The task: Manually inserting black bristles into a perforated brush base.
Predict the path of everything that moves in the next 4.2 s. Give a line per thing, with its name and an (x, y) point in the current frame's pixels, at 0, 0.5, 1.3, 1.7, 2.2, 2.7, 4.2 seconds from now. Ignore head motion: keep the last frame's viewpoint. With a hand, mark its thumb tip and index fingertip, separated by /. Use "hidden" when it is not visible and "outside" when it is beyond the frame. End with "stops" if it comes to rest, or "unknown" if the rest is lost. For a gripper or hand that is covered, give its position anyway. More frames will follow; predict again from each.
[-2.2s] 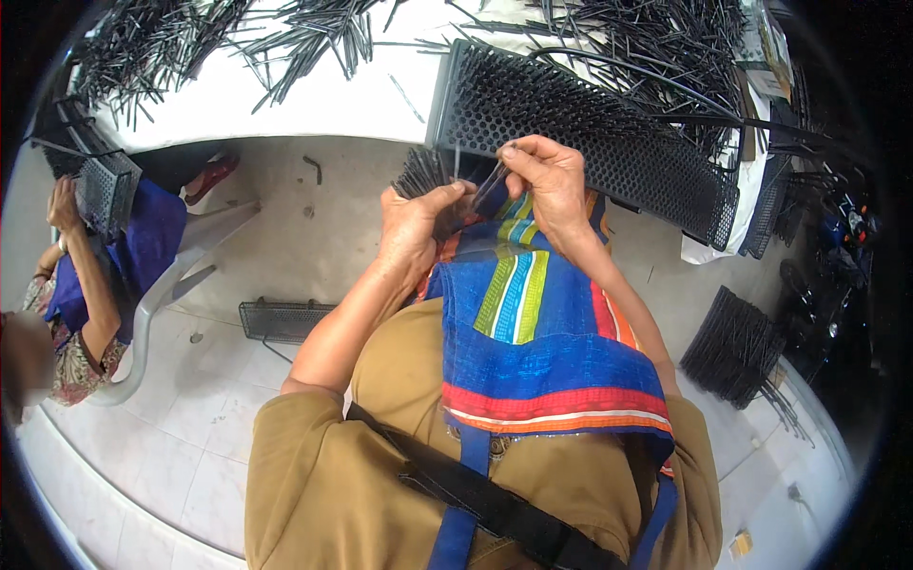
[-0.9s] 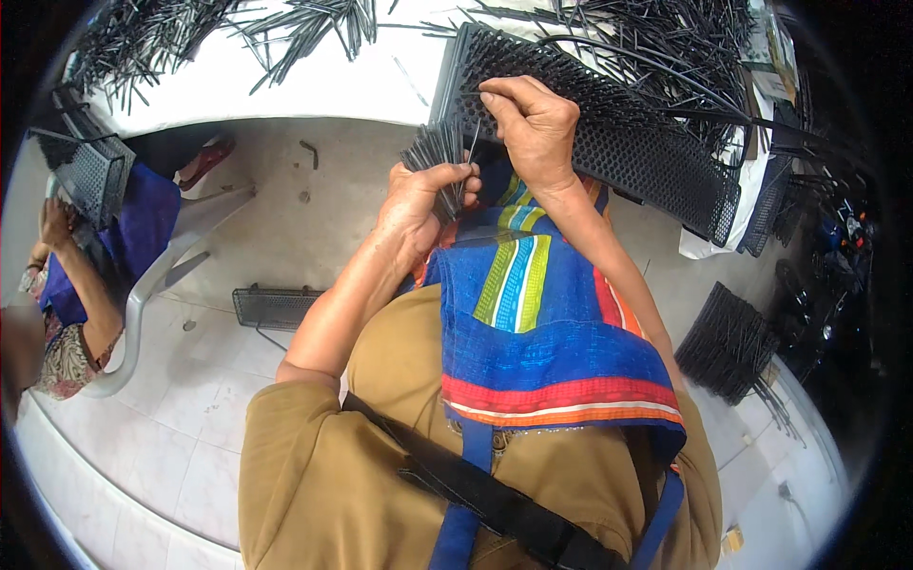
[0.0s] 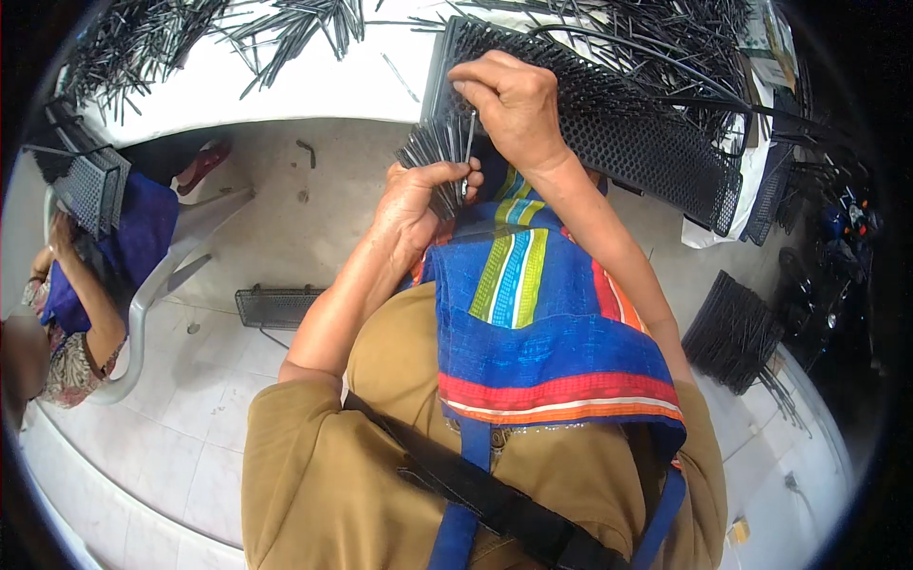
bundle of black bristles: (442, 154) (452, 157) (462, 157) (462, 160) (454, 160) (457, 167) (460, 158)
single black bristle: hidden (484, 147) (518, 85) (520, 84) (517, 112) hidden hidden
left hand: (465, 167)/(465, 151) (478, 175)/(480, 155) (489, 177)/(491, 163) (489, 176)/(487, 168) (482, 175)/(484, 166) (483, 186)/(485, 168) (487, 181)/(487, 159)
right hand: (466, 83)/(459, 74) (479, 137)/(482, 136) (518, 87)/(521, 83) (522, 86)/(525, 80) (520, 115)/(524, 106) (497, 140)/(499, 127) (489, 84)/(483, 76)

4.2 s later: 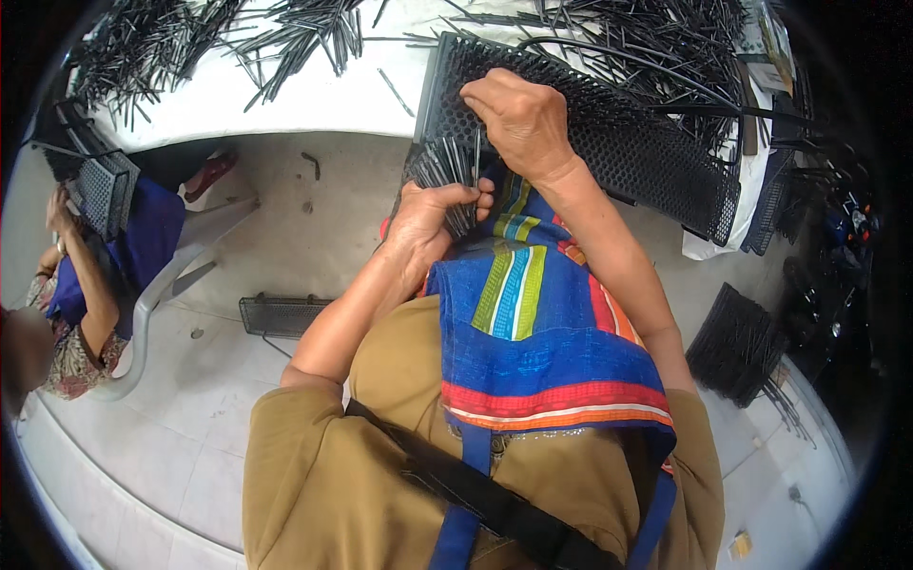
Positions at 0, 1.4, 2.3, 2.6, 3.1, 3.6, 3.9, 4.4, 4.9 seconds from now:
single black bristle: hidden (525, 97) (511, 100) (498, 111) (489, 109) hidden hidden hidden hidden
single black bristle: hidden hidden hidden hidden hidden (492, 170) (504, 175) (539, 107) (514, 109)
left hand: (476, 193)/(476, 171) (480, 190)/(487, 183) (487, 190)/(493, 181) (487, 190)/(492, 180) (488, 183)/(490, 178) (494, 191)/(499, 181) (483, 181)/(485, 175) (489, 190)/(491, 185) (491, 188)/(494, 182)
right hand: (474, 97)/(469, 89) (524, 98)/(530, 95) (513, 102)/(518, 99) (502, 111)/(508, 106) (502, 110)/(501, 104) (492, 163)/(493, 164) (518, 149)/(518, 150) (542, 113)/(545, 106) (524, 112)/(524, 104)

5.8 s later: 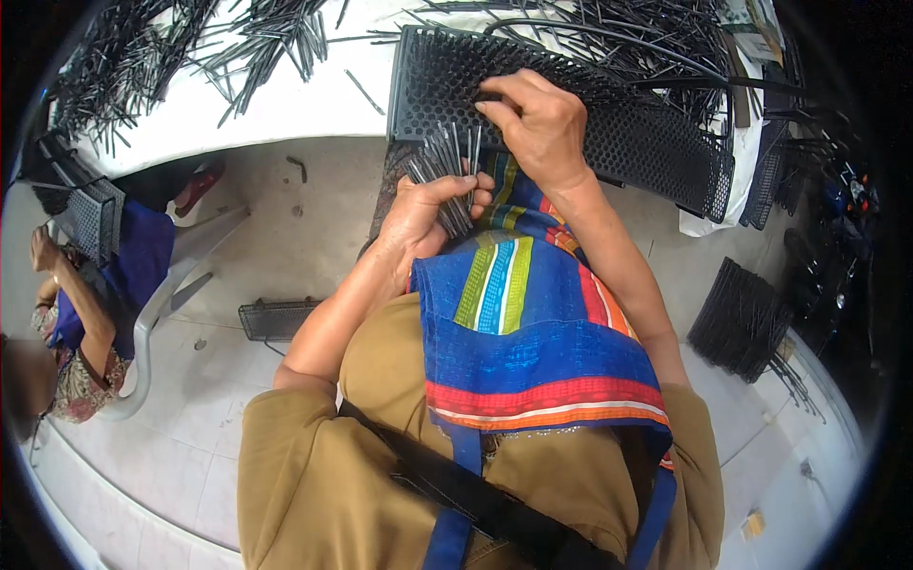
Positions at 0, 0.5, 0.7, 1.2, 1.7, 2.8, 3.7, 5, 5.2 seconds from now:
bundle of black bristles: (444, 165) (436, 170) (446, 168) (448, 165) (448, 174) (399, 174) (403, 170) stops
single black bristle: hidden (530, 115) (521, 104) (501, 98) hidden hidden hidden hidden hidden
single black bristle: hidden hidden hidden hidden (478, 163) (422, 98) hidden hidden hidden
single black bristle: hidden hidden hidden hidden hidden hidden (435, 157) (425, 101) hidden
left hand: (472, 180)/(473, 169) (463, 176)/(467, 171) (468, 179)/(473, 173) (472, 177)/(477, 174) (476, 190)/(480, 179) (426, 185)/(429, 169) (433, 179)/(436, 164) stops
right hand: (485, 103)/(490, 93) (535, 108)/(537, 100) (527, 105)/(529, 96) (513, 101)/(514, 94) (477, 155)/(478, 150) (426, 100)/(426, 90) (431, 142)/(431, 140) (432, 101)/(432, 94) (430, 100)/(431, 93)

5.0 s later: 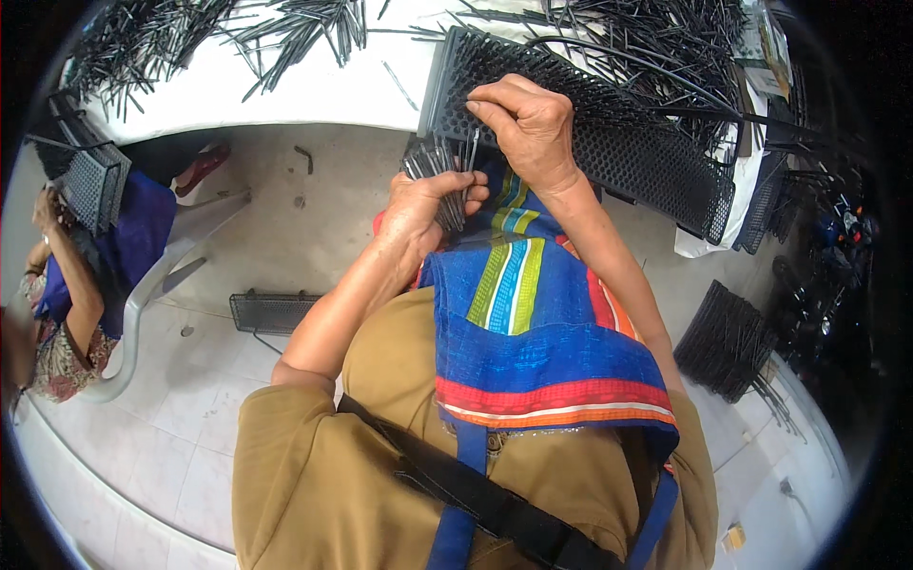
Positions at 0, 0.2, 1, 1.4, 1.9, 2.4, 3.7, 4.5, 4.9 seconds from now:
bundle of black bristles: (439, 164) (441, 165) (452, 191) (457, 167) (465, 161) (465, 167) (475, 173) (488, 173) (490, 172)
single black bristle: hidden hidden (523, 99) (517, 107) (503, 106) hidden hidden hidden hidden
single black bristle: hidden hidden hidden hidden hidden hidden (514, 166) (560, 119) hidden
left hand: (470, 175)/(464, 168) (467, 177)/(464, 167) (474, 207)/(480, 198) (482, 180)/(487, 178) (490, 171)/(495, 168) (491, 177)/(493, 171) (507, 188)/(506, 179) (512, 188)/(515, 178) (512, 188)/(514, 181)
right hand: (477, 103)/(477, 96) (473, 102)/(474, 95) (528, 105)/(529, 96) (518, 111)/(519, 103) (510, 114)/(510, 104) (551, 111)/(556, 107) (518, 160)/(520, 157) (567, 122)/(570, 116) (559, 131)/(559, 107)

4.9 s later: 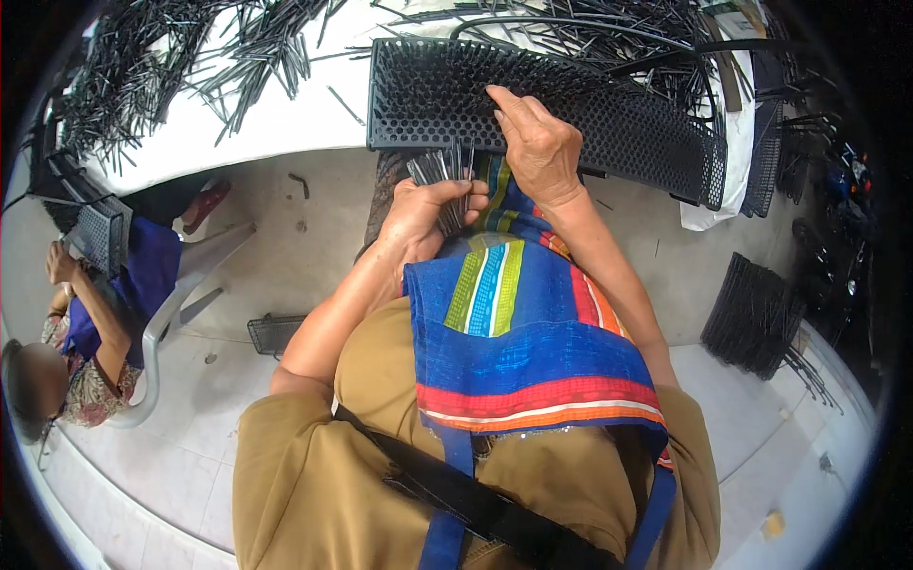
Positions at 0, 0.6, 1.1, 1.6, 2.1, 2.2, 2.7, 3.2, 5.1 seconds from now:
bundle of black bristles: (442, 172) (446, 173) (453, 171) (450, 177) (449, 188) (453, 190) (437, 175) (433, 177) (439, 182)
single black bristle: hidden hidden hidden (493, 171) (532, 119) (532, 107) (533, 104) (523, 96) hidden
left hand: (466, 184)/(469, 176) (471, 184)/(477, 177) (478, 183)/(485, 176) (483, 192)/(483, 184) (470, 203)/(477, 197) (471, 207)/(479, 199) (460, 187)/(464, 175) (459, 190)/(463, 180) (467, 202)/(474, 188)
right hand: (503, 117)/(494, 92) (502, 125)/(491, 97) (507, 126)/(499, 100) (494, 156)/(492, 158) (553, 114)/(549, 107) (550, 106)/(547, 98) (542, 105)/(541, 97) (533, 105)/(531, 94) (475, 147)/(473, 141)

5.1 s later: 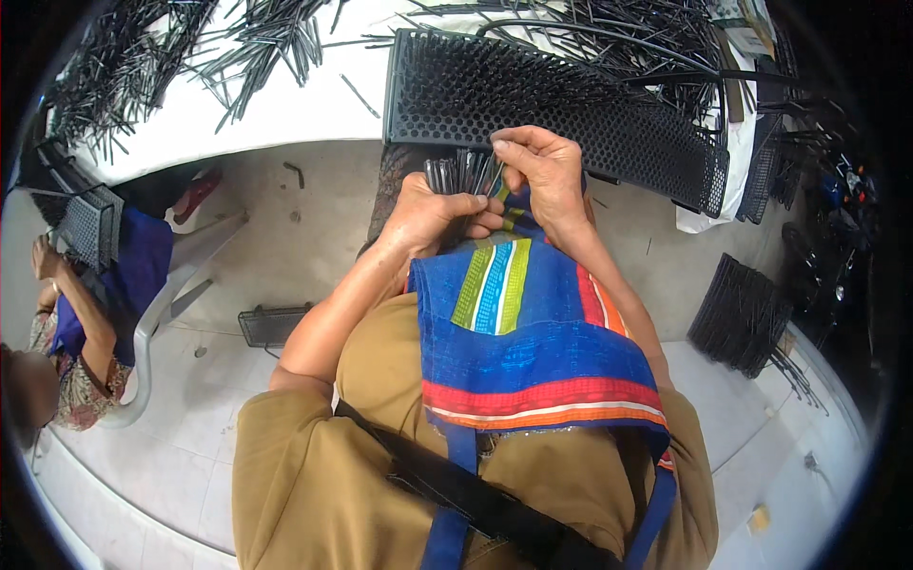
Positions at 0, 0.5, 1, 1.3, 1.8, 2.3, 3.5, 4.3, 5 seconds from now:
bundle of black bristles: (455, 180) (437, 169) (443, 172) (443, 170) (445, 171) (439, 172) (441, 169) (442, 172) (448, 177)
single black bristle: (495, 171) (504, 108) (499, 103) (485, 105) hidden hidden hidden hidden hidden
single black bristle: hidden hidden hidden hidden (488, 170) (522, 113) (512, 120) hidden hidden
left hand: (484, 201)/(490, 187) (461, 180)/(466, 167) (467, 184)/(473, 174) (466, 183)/(473, 175) (477, 186)/(482, 177) (460, 177)/(467, 170) (467, 177)/(468, 172) (468, 180)/(472, 176) (480, 186)/(483, 176)
right hand: (494, 147)/(492, 141) (514, 105)/(517, 98) (507, 107)/(508, 100) (492, 111)/(490, 102) (489, 145)/(489, 145) (539, 110)/(540, 103) (519, 122)/(521, 115) (515, 119)/(516, 109) (487, 158)/(486, 150)

